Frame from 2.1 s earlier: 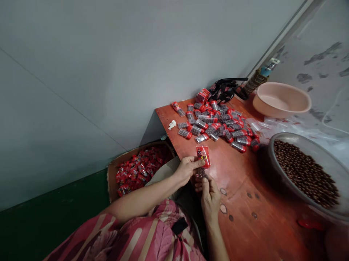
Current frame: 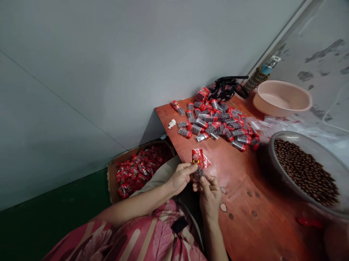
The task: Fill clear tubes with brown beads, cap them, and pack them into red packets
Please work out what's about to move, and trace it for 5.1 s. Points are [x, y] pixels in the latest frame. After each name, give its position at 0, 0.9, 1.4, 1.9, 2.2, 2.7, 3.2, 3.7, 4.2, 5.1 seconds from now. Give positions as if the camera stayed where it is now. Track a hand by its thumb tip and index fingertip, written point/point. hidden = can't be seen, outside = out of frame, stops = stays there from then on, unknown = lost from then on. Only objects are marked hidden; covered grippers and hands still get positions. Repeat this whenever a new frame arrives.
red-capped bead tube: hidden hidden hidden hidden hidden hidden [227, 153] [227, 153] [229, 153] [222, 168]
red printed packet: hidden [200, 163] [203, 164] [205, 164] [201, 163] [199, 162] [196, 160] [195, 164] [192, 160] [198, 161]
left hand: [198, 166]/[199, 173] [188, 167]/[190, 160] [203, 165]/[206, 162] [203, 165]/[206, 161] [204, 162]/[203, 165] [203, 159]/[200, 162] [199, 157]/[198, 162] [196, 161]/[196, 168] [193, 157]/[193, 162] [200, 160]/[198, 164]
right hand: [202, 178]/[203, 177] [204, 173]/[204, 173] [212, 172]/[211, 172] [212, 167]/[213, 163] [207, 160]/[208, 156] [233, 143]/[236, 141] [207, 158]/[208, 154] [204, 157]/[204, 154] [225, 150]/[232, 154] [217, 167]/[215, 166]

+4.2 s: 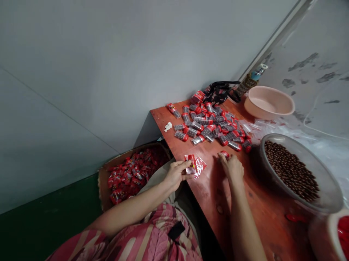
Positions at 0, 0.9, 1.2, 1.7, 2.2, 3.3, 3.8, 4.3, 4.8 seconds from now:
red-capped bead tube: [225, 156] [219, 172] [208, 186] [217, 171] [218, 168] [202, 183] [203, 183] [200, 183] [196, 184]
red printed packet: [190, 164] [196, 165] [194, 164] [202, 173] [200, 172] [201, 170] [204, 171] [201, 172] [198, 175]
left hand: [191, 162]/[191, 166] [198, 164]/[196, 169] [195, 162]/[195, 165] [201, 174]/[201, 179] [201, 169]/[199, 173] [206, 175]/[203, 177] [207, 177]/[203, 181] [204, 179]/[197, 184] [201, 177]/[193, 183]
right hand: [221, 153]/[228, 157] [215, 171]/[212, 169] [204, 189]/[201, 187] [206, 171]/[210, 169] [210, 168]/[212, 168] [199, 186]/[198, 188] [201, 184]/[198, 188] [201, 183]/[199, 185] [211, 171]/[211, 167]

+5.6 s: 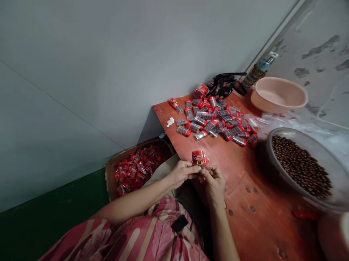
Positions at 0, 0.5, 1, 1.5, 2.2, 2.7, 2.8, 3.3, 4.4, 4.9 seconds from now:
red printed packet: hidden [198, 162] [202, 162] [197, 164] [186, 163] [177, 156] [175, 156] [183, 154] [193, 156] [196, 157]
left hand: [201, 168]/[203, 171] [188, 166]/[190, 160] [201, 166]/[204, 162] [172, 124]/[172, 119] [188, 160]/[190, 161] [179, 154]/[180, 157] [178, 152]/[177, 156] [184, 150]/[185, 152] [196, 161]/[196, 164] [199, 163]/[198, 168]
right hand: [201, 170]/[205, 168] [211, 169]/[209, 169] [213, 167]/[212, 166] [205, 161]/[207, 157] [195, 152]/[195, 151] [196, 133]/[201, 135] [199, 135]/[203, 135] [191, 175]/[193, 169] [195, 174]/[197, 168] [198, 172]/[200, 169]

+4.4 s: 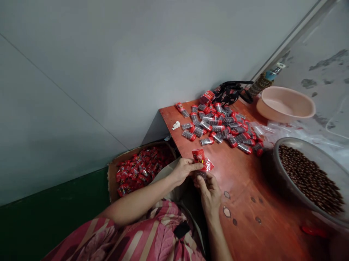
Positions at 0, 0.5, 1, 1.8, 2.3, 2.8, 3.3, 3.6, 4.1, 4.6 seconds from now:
red-capped bead tube: [201, 172] [202, 172] [201, 173] [200, 173] [193, 174] hidden hidden hidden hidden hidden
red printed packet: [199, 160] [202, 162] [200, 162] [199, 164] [192, 166] hidden hidden hidden hidden hidden
red-capped bead tube: [207, 141] [207, 141] [207, 141] [207, 141] [207, 141] [207, 141] [207, 141] [207, 141] [208, 140] [206, 149]
red printed packet: hidden hidden hidden hidden hidden [206, 166] [210, 167] [202, 166] [191, 158] [192, 151]
left hand: [202, 165]/[202, 168] [205, 167]/[203, 173] [205, 169]/[202, 174] [202, 171]/[201, 177] [194, 174]/[196, 177] [202, 173]/[204, 162] [208, 170]/[210, 165] [203, 165]/[202, 169] [192, 157]/[190, 160] [191, 150]/[192, 152]
right hand: [200, 178]/[202, 173] [204, 177]/[206, 174] [203, 177]/[206, 174] [202, 178]/[203, 175] [197, 177]/[200, 176] [212, 177]/[212, 176] [217, 171]/[219, 166] [208, 162]/[209, 158] [203, 138]/[208, 141] unknown

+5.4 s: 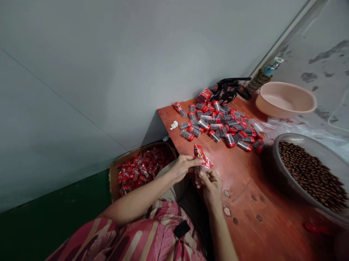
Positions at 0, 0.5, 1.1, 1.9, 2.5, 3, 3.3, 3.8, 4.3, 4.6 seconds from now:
red-capped bead tube: [201, 169] [200, 168] [200, 166] [194, 164] hidden hidden hidden hidden hidden hidden
red-capped bead tube: [230, 140] [230, 140] [230, 140] [230, 140] [230, 140] [230, 140] [230, 140] [230, 137] [225, 152] [203, 170]
red printed packet: hidden hidden hidden hidden [203, 165] [205, 166] [210, 165] [200, 164] [194, 153] [194, 152]
left hand: [202, 162]/[202, 164] [203, 162]/[203, 164] [203, 165]/[202, 166] [198, 162]/[198, 168] [172, 161]/[175, 159] [204, 167]/[207, 163] [208, 168]/[210, 161] [202, 162]/[199, 168] [193, 151]/[193, 154] [194, 150]/[194, 153]
right hand: [201, 173]/[202, 171] [201, 172]/[202, 170] [200, 173]/[202, 171] [198, 176]/[201, 170] [202, 174]/[204, 172] [216, 178]/[215, 178] [215, 165]/[218, 160] [227, 141]/[225, 134] [228, 158]/[231, 161] [209, 180]/[208, 183]

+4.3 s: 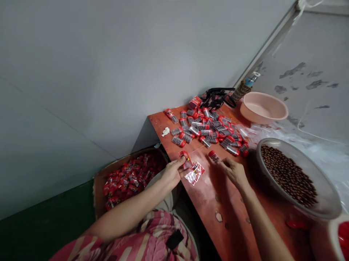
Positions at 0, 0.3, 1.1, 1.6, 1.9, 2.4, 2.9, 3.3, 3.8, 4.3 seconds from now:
red-capped bead tube: [215, 157] [195, 177] [196, 178] [193, 181] hidden hidden hidden hidden hidden hidden
red printed packet: [186, 160] [186, 159] [194, 166] [191, 171] hidden hidden hidden hidden hidden hidden
red-capped bead tube: [178, 141] [178, 141] [178, 141] [178, 141] [178, 141] [178, 141] [178, 141] [177, 140] [200, 155] [204, 156]
red printed packet: hidden hidden hidden hidden [195, 173] [197, 172] [193, 174] [171, 169] [169, 160] [177, 157]
left hand: [185, 158]/[185, 161] [186, 157]/[186, 160] [198, 170]/[198, 174] [193, 179]/[194, 180] [168, 172]/[172, 172] [197, 174]/[199, 168] [194, 170]/[194, 174] [173, 167]/[171, 171] [169, 156]/[170, 158] [177, 153]/[177, 155]
right hand: [218, 163]/[221, 166] [201, 187]/[200, 189] [199, 186]/[198, 191] [190, 182]/[195, 185] [201, 180]/[200, 186] [206, 184]/[204, 190] [198, 169]/[198, 162] [177, 143]/[173, 140] [207, 156]/[198, 150] [210, 158]/[205, 155]

